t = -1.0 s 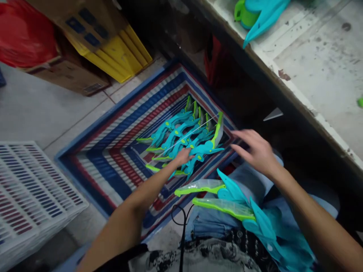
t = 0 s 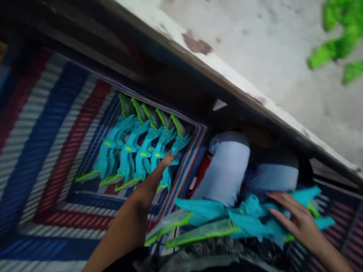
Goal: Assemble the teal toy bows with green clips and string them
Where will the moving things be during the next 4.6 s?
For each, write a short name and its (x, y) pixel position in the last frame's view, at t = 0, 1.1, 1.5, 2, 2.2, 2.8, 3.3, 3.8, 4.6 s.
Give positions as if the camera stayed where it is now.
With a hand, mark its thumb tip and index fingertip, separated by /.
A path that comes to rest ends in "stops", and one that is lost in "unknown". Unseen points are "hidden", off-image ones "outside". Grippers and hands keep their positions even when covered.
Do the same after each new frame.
teal toy bow: (251, 207) (244, 185) (246, 181) (246, 181) (246, 181) (246, 181) (259, 177) (263, 169) (276, 180)
teal toy bow: (250, 227) (291, 267) (282, 246) (282, 255) (282, 259) (267, 234) stops
green plastic clip: hidden (349, 70) (349, 70) (349, 70) (349, 70) (349, 70) (349, 70) (319, 114) (337, 131)
left hand: (179, 149)/(177, 148) (264, 197)/(260, 183) (320, 232)/(303, 213) (323, 264)/(305, 246) (327, 271)/(308, 253) (285, 231)/(285, 216) (266, 190)/(275, 182) (273, 180)/(278, 170) (287, 193)/(280, 180)
right hand: (273, 211)/(266, 197) (281, 260)/(277, 240) (311, 240)/(298, 223) (310, 264)/(305, 252) outside/(308, 260) (308, 221)/(301, 227) outside/(356, 142) (344, 120)/(333, 113) (358, 141)/(348, 137)

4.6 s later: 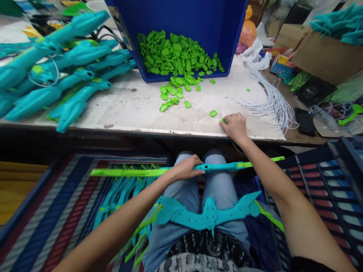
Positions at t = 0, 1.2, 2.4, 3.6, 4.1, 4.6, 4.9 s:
teal toy bow: (203, 168) (210, 165) (209, 165) (211, 166) stops
green plastic clip: (225, 120) (209, 171) (210, 170) hidden hidden hidden hidden
green plastic clip: (213, 113) (213, 113) (213, 113) (212, 114) (219, 122) (213, 169) (213, 168)
left hand: (204, 171)/(204, 166) (211, 169)/(205, 164) (211, 166)/(206, 164) (214, 167)/(206, 165) (215, 166)/(209, 165) (215, 162)/(208, 166) (216, 162)/(208, 165)
right hand: (221, 120)/(222, 121) (207, 173)/(212, 158) (207, 172)/(209, 164) (209, 117)/(211, 114) (219, 116)/(220, 115) (213, 169)/(210, 165) (214, 172)/(210, 168)

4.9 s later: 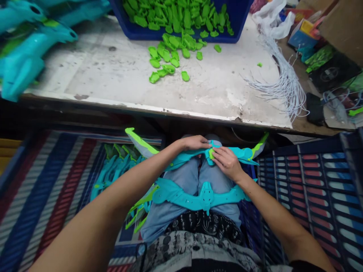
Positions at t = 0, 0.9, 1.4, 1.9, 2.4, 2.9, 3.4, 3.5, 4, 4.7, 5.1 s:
teal toy bow: (211, 153) (208, 150) (200, 153) (205, 152) (202, 154) stops
teal toy bow: (206, 197) (206, 197) (206, 197) (206, 197) (206, 197) (206, 197) (206, 197) (206, 197) (207, 197) (211, 189) (211, 180)
green plastic clip: (185, 76) (185, 76) (192, 79) (210, 101) (206, 153) (202, 154) (204, 154) stops
green plastic clip: hidden hidden hidden hidden hidden hidden hidden hidden (188, 75) (224, 100) (226, 105)
green plastic clip: hidden hidden hidden hidden hidden hidden hidden hidden (185, 73) (209, 93) (209, 93)
green plastic clip: hidden hidden hidden hidden hidden hidden hidden hidden (181, 76) (197, 78) (197, 78)
left hand: (216, 148)/(207, 150) (201, 158)/(208, 151) (203, 168)/(208, 150) (203, 156)/(205, 140) (206, 147)/(206, 147) (207, 149)/(205, 146) (204, 147)/(205, 140) (202, 149)/(203, 143) (197, 212)/(197, 197) (204, 203)/(201, 190) (205, 191)/(206, 171)
right hand: (213, 158)/(208, 153) (212, 146)/(206, 142) (193, 79)/(191, 73) (211, 104)/(210, 99) (205, 158)/(201, 154) (201, 156)/(202, 146) (191, 120)/(189, 120) (179, 87)/(176, 84) (185, 77)/(183, 72) (224, 94)/(222, 93) (225, 106)/(224, 103)

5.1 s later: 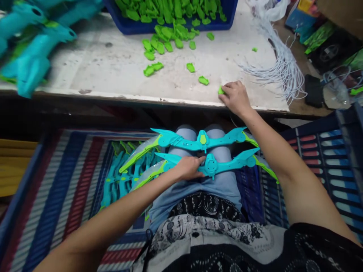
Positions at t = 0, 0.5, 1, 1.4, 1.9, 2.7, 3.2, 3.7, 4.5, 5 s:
teal toy bow: (210, 165) (210, 167) (209, 168) (208, 166) (201, 177) (203, 170) (202, 171) (202, 170) (196, 165) (195, 169)
green plastic clip: (221, 91) (213, 169) (210, 169) (209, 167) (201, 177) hidden hidden hidden hidden hidden
green plastic clip: (204, 80) (204, 80) (204, 80) (204, 80) (203, 78) (213, 92) (203, 172) (203, 173) (196, 162) (194, 168)
left hand: (204, 175)/(206, 158) (213, 161)/(207, 163) (216, 166)/(206, 165) (213, 164)/(204, 164) (200, 176)/(202, 164) (205, 170)/(199, 169) (204, 164)/(201, 168) (205, 170)/(201, 167) (186, 174)/(204, 170) (200, 150)/(201, 137)
right hand: (219, 93)/(219, 90) (213, 173)/(210, 166) (210, 172)/(209, 165) (207, 170)/(208, 157) (202, 80)/(201, 76) (214, 94)/(211, 90) (206, 178)/(201, 172) (201, 177)/(203, 159) (280, 96)/(274, 95) (282, 102)/(285, 100)

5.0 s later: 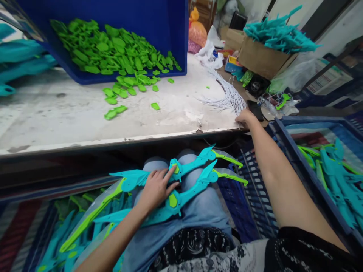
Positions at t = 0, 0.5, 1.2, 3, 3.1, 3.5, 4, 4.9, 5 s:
teal toy bow: (175, 171) (168, 176) stops
green plastic clip: (176, 169) (168, 173) stops
white string: hidden (239, 148) (250, 162) (183, 232) stops
white string: hidden (238, 144) (235, 149) (234, 150) (233, 155) (245, 155) (243, 157) (240, 163) (237, 162)
left hand: (177, 181)/(175, 167) (166, 184)/(167, 170) (237, 189)/(239, 188) (158, 234)/(159, 227) (206, 197)/(205, 190) (244, 177)/(244, 176) (241, 172)/(241, 173) (228, 174)/(230, 174) (234, 174)/(236, 174)
right hand: (237, 122)/(239, 120) (241, 170)/(240, 168) (249, 186)/(246, 186) (256, 180)/(253, 179) (252, 173)/(251, 174) (251, 165)/(250, 166) (245, 171)/(244, 169) (242, 170)/(241, 171) (241, 170)/(239, 171)

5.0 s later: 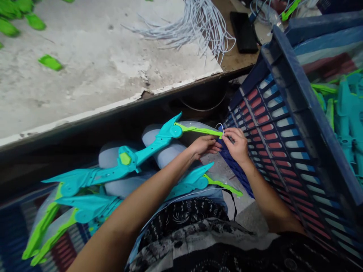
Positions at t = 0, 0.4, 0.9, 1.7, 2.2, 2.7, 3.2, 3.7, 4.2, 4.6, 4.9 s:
teal toy bow: (126, 162) (126, 162) (127, 162) (125, 153) (115, 158) (117, 159) outside outside outside outside outside
white string: (220, 126) (215, 139) (118, 170) (20, 249) (47, 206) (37, 212) (7, 231) outside outside outside outside
left hand: (217, 141)/(220, 140) (210, 141)/(210, 145) outside outside outside outside outside outside outside outside outside
right hand: (223, 136)/(222, 137) (219, 139)/(221, 131) (219, 136)/(221, 123) (121, 161)/(104, 157) (116, 163)/(103, 159) (120, 162)/(103, 160) outside outside outside outside outside

